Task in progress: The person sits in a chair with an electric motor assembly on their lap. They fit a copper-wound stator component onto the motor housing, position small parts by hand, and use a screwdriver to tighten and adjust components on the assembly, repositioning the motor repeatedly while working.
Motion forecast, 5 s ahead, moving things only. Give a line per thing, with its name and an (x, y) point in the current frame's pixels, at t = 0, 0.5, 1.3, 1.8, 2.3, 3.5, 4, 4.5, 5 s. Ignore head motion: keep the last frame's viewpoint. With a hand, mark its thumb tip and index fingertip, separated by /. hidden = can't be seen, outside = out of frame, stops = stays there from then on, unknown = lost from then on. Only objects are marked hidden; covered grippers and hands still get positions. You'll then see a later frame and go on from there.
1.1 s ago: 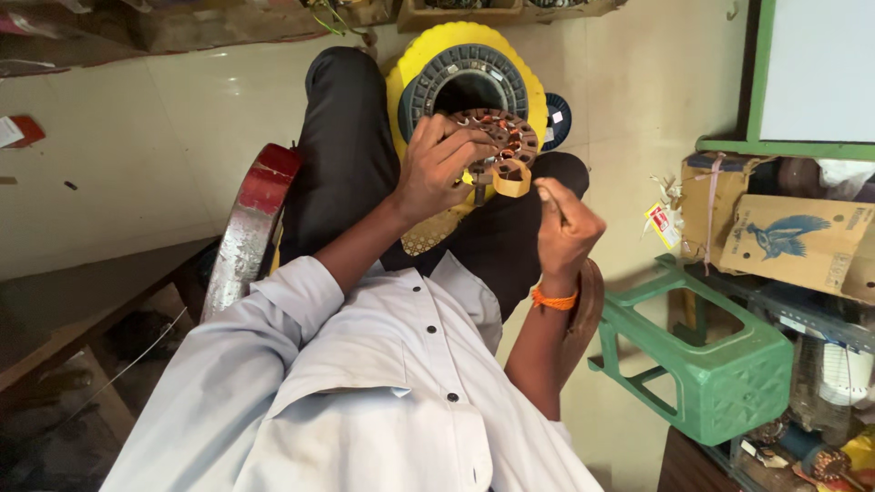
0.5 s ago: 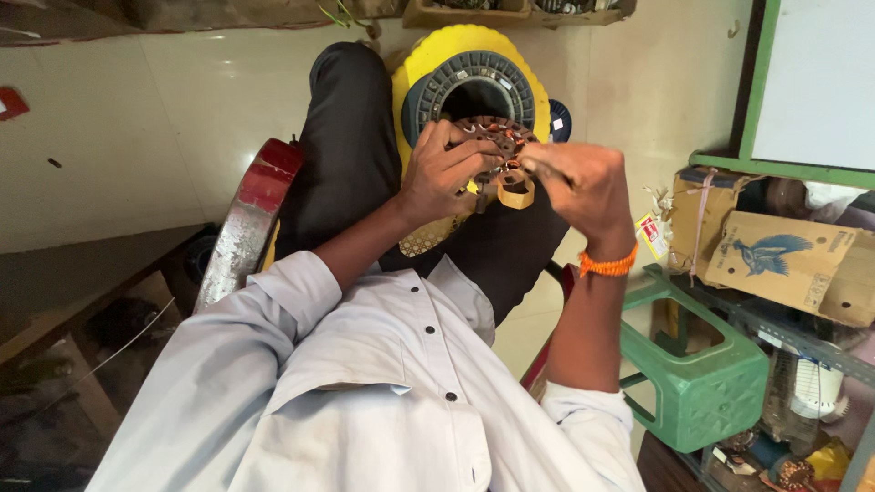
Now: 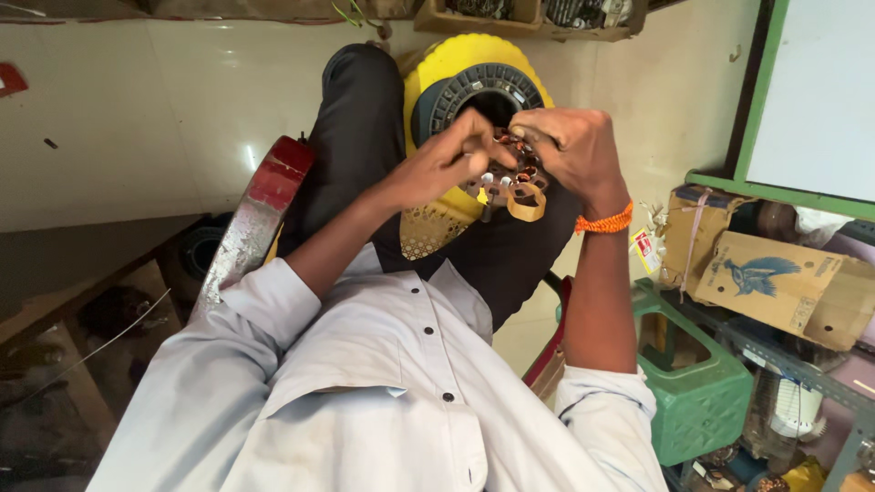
copper-wound stator: (503, 161) (504, 161) (496, 173) (501, 172) (499, 169) (499, 170) (493, 175) (498, 177) (492, 195)
thin copper wire: hidden (532, 185) (495, 231) hidden hidden (543, 213) hidden hidden hidden
left hand: (492, 165)/(491, 134) (501, 173)/(518, 121) (499, 182)/(518, 146) (504, 227)/(510, 174) (494, 203)/(507, 190) (496, 177)/(505, 140) (489, 182)/(507, 141) (482, 194)/(492, 155) (490, 225)/(525, 201)
right hand: (527, 126)/(518, 116) (546, 190)/(550, 188) (497, 246)/(489, 251) (533, 221)/(534, 218) (541, 213)/(547, 209) (552, 220)/(557, 219) (486, 246)/(490, 237) (493, 224)/(490, 220) (528, 202)/(524, 201)

